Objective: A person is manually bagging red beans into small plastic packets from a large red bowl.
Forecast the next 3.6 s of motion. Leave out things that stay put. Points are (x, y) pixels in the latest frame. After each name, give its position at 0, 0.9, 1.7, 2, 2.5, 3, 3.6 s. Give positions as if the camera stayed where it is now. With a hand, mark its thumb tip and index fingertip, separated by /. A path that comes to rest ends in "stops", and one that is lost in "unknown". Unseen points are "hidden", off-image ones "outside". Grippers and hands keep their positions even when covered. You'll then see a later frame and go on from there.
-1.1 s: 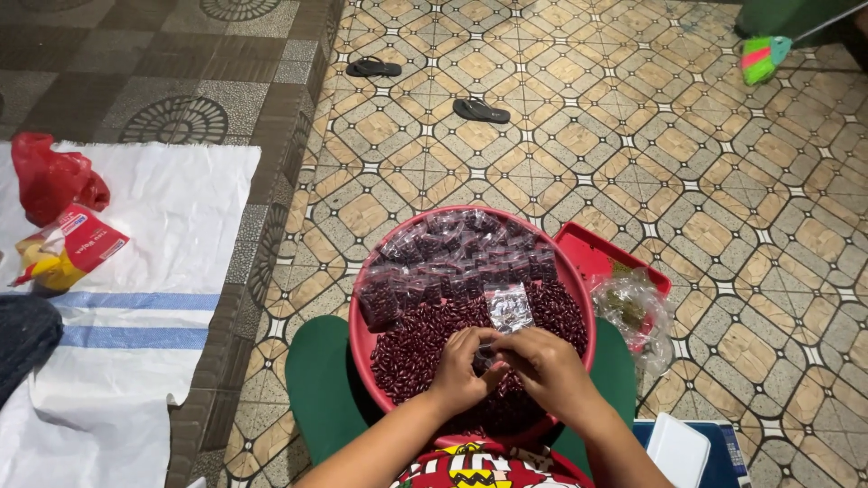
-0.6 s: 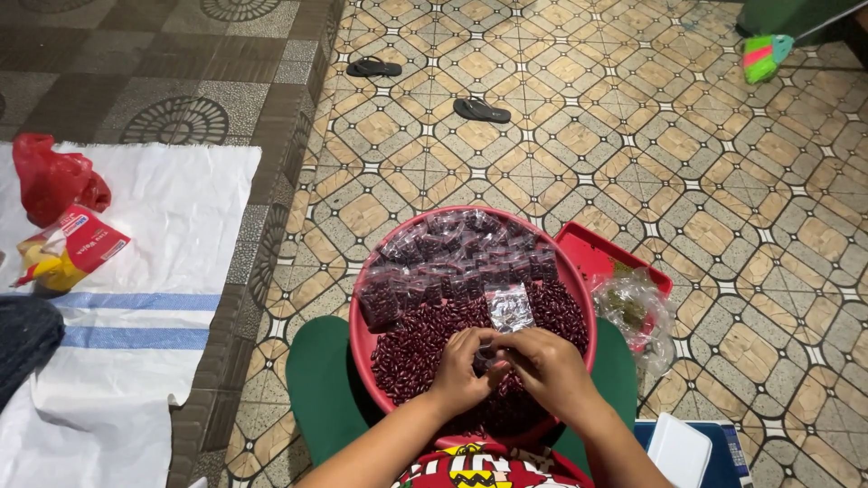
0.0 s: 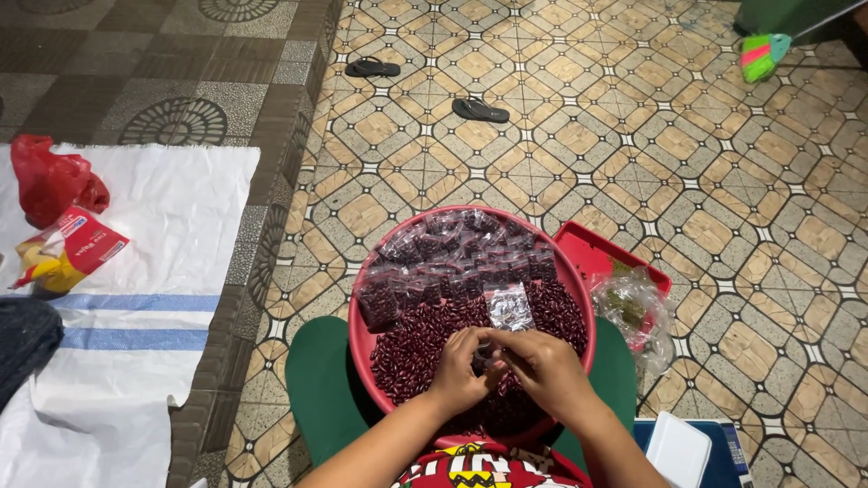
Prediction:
right hand: (500, 361)/(485, 330) (514, 338)/(519, 332) (526, 341)/(523, 332) (508, 346)/(503, 337) (510, 341)/(505, 332) (512, 342)/(501, 335) (524, 369)/(514, 358)

